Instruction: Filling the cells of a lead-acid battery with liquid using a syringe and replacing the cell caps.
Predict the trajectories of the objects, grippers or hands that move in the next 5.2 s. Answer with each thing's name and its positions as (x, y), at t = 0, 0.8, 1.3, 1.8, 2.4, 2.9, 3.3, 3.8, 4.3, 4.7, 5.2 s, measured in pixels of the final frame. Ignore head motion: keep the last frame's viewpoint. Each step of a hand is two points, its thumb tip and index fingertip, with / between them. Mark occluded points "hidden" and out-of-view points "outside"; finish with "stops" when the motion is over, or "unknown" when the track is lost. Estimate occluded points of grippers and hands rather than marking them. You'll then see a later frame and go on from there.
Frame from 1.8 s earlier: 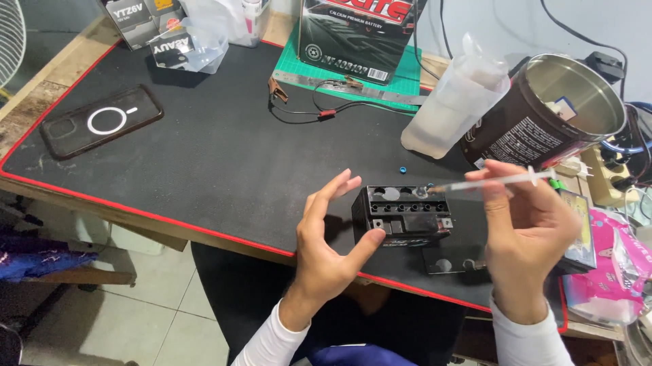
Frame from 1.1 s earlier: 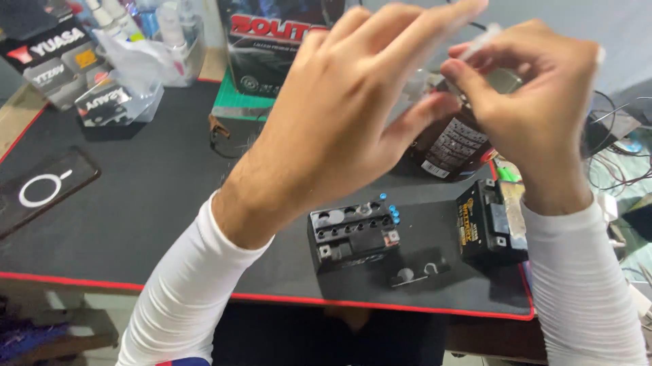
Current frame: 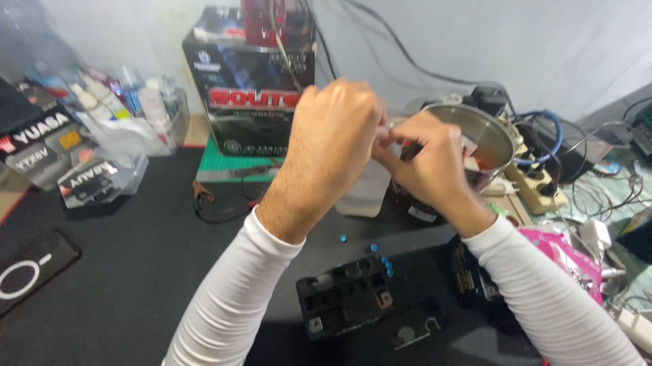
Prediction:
left hand: (382, 128)/(362, 137) (382, 143)/(364, 133) (369, 141)/(369, 129) (379, 116)/(375, 113) (385, 87)/(372, 108) (382, 86)/(373, 102) (384, 84)/(388, 91) (405, 79)/(401, 84) (385, 70)/(386, 82) (375, 66)/(381, 79) (378, 65)/(383, 78)
right hand: (367, 139)/(383, 148) (372, 143)/(381, 145) (367, 146)/(380, 148) (370, 145)/(378, 145) (372, 148)/(373, 149) (375, 147)/(376, 147) (383, 140)/(385, 134) (389, 137)/(396, 123) (380, 134)/(384, 126) (382, 129)/(382, 123) (383, 129)/(382, 126)

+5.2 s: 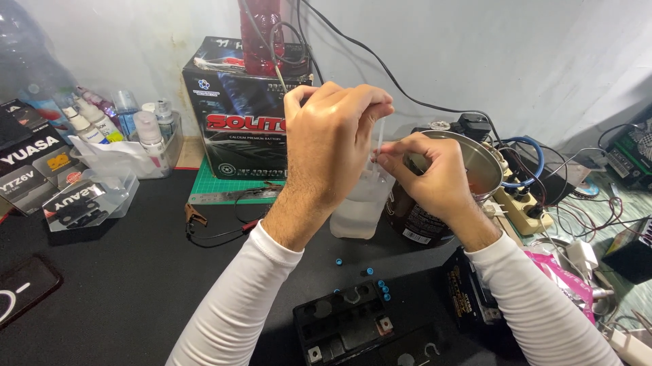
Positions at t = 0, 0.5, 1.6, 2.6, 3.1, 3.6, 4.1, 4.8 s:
thin clear plastic syringe: (378, 151) (380, 152) (382, 154) (382, 156) (382, 155) (382, 155) (382, 156) (401, 143)
left hand: (378, 99)/(382, 111) (383, 100)/(385, 111) (396, 105)/(378, 118) (397, 104)/(383, 118) (396, 106)/(383, 118) (395, 105)/(384, 119) (395, 104)/(383, 119) (404, 98)/(380, 64)
right hand: (380, 157)/(379, 154) (380, 158)/(382, 156) (380, 160)/(380, 156) (381, 160)/(382, 156) (380, 160)/(383, 158) (380, 160)/(383, 158) (380, 162)/(381, 158) (400, 142)/(407, 133)

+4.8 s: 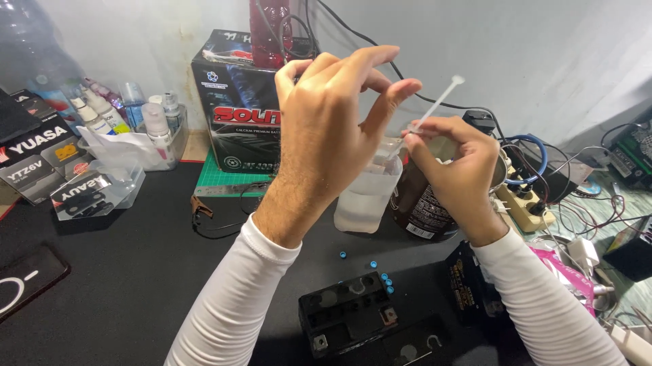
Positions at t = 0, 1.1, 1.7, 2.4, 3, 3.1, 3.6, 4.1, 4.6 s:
thin clear plastic syringe: (410, 135) (423, 184) (377, 302) (362, 311) (362, 309) (363, 309) (363, 305) (355, 314) (354, 314)
left hand: (417, 88)/(393, 55) (383, 146)/(352, 138) (287, 225)/(297, 218) (335, 343)/(310, 322) (331, 320)/(326, 315) (330, 318)/(327, 317) stops
right hand: (409, 135)/(415, 126) (426, 180)/(438, 170) (385, 297)/(396, 293) (369, 307)/(380, 304) (369, 308)/(381, 302) (369, 307)/(381, 301) (369, 298)/(429, 261) (365, 308)/(420, 301) (364, 311)/(411, 305)

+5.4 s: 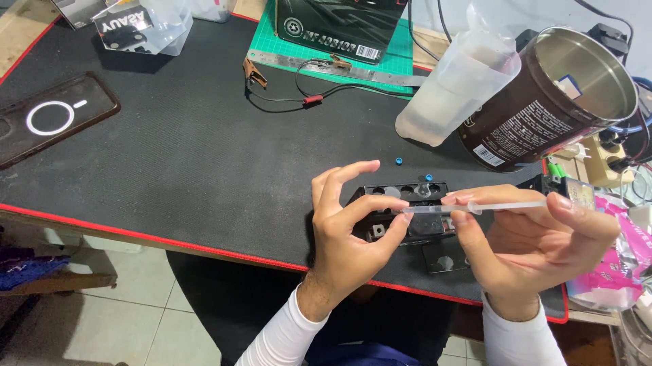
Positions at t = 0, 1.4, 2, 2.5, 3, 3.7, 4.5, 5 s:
thin clear plastic syringe: (446, 208) (447, 209) (443, 208) (442, 206) (454, 212) (453, 210) (445, 211) (458, 216)
left hand: (405, 207)/(403, 209) (405, 207)/(404, 208) (404, 206)/(403, 207) (406, 206)/(403, 208) (404, 207)/(402, 209) (426, 209)/(424, 195) (424, 208)/(410, 179) (420, 206)/(409, 179)
right hand: (458, 208)/(549, 204) (460, 205)/(504, 210) (461, 201)/(484, 209) (489, 194)/(493, 196) (612, 221)/(620, 223) (609, 213)/(615, 207) (489, 214)/(496, 222) (592, 228)/(608, 235)

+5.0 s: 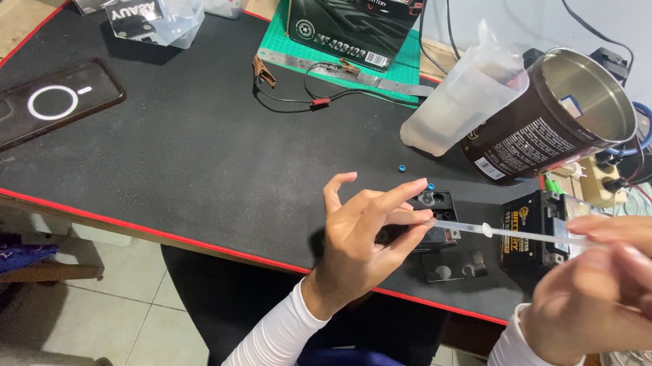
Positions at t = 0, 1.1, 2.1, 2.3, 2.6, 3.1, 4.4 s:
thin clear plastic syringe: (464, 227) (463, 229) (457, 230) (458, 231) (462, 233) (456, 233) (644, 194)
left hand: (427, 214)/(420, 187) (427, 216)/(420, 190) (430, 218)/(422, 189) (430, 218)/(422, 188) (430, 218)/(419, 189) (430, 219)/(421, 191) (429, 238)/(426, 195)
right hand: (593, 245)/(609, 253) (578, 253)/(595, 267) (507, 235)/(518, 262) (497, 235)/(504, 256) (610, 274)/(605, 276) (486, 238)/(495, 261) outside

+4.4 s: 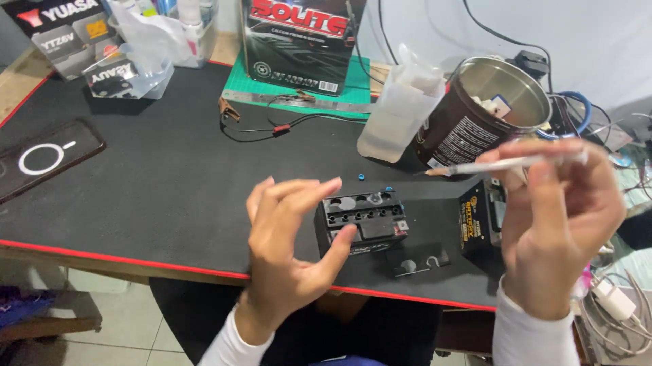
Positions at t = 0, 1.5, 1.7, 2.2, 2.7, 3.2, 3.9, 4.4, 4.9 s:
thin clear plastic syringe: (504, 164) (453, 36) (450, 43) stops
left hand: (350, 224)/(335, 187) (404, 114)/(400, 68) (405, 113)/(400, 70) (398, 94)/(406, 67) (395, 89)/(407, 69) (401, 89)/(408, 69) (403, 88)/(410, 68) (410, 110)/(409, 67) (408, 112)/(408, 67)
right hand: (532, 155)/(539, 151) (463, 18)/(479, 19) (459, 23)/(480, 21) (453, 25)/(470, 21) (452, 22)/(471, 19) (451, 23)/(474, 28) (452, 27)/(474, 32) (451, 29)/(472, 33) (450, 30)/(469, 35)

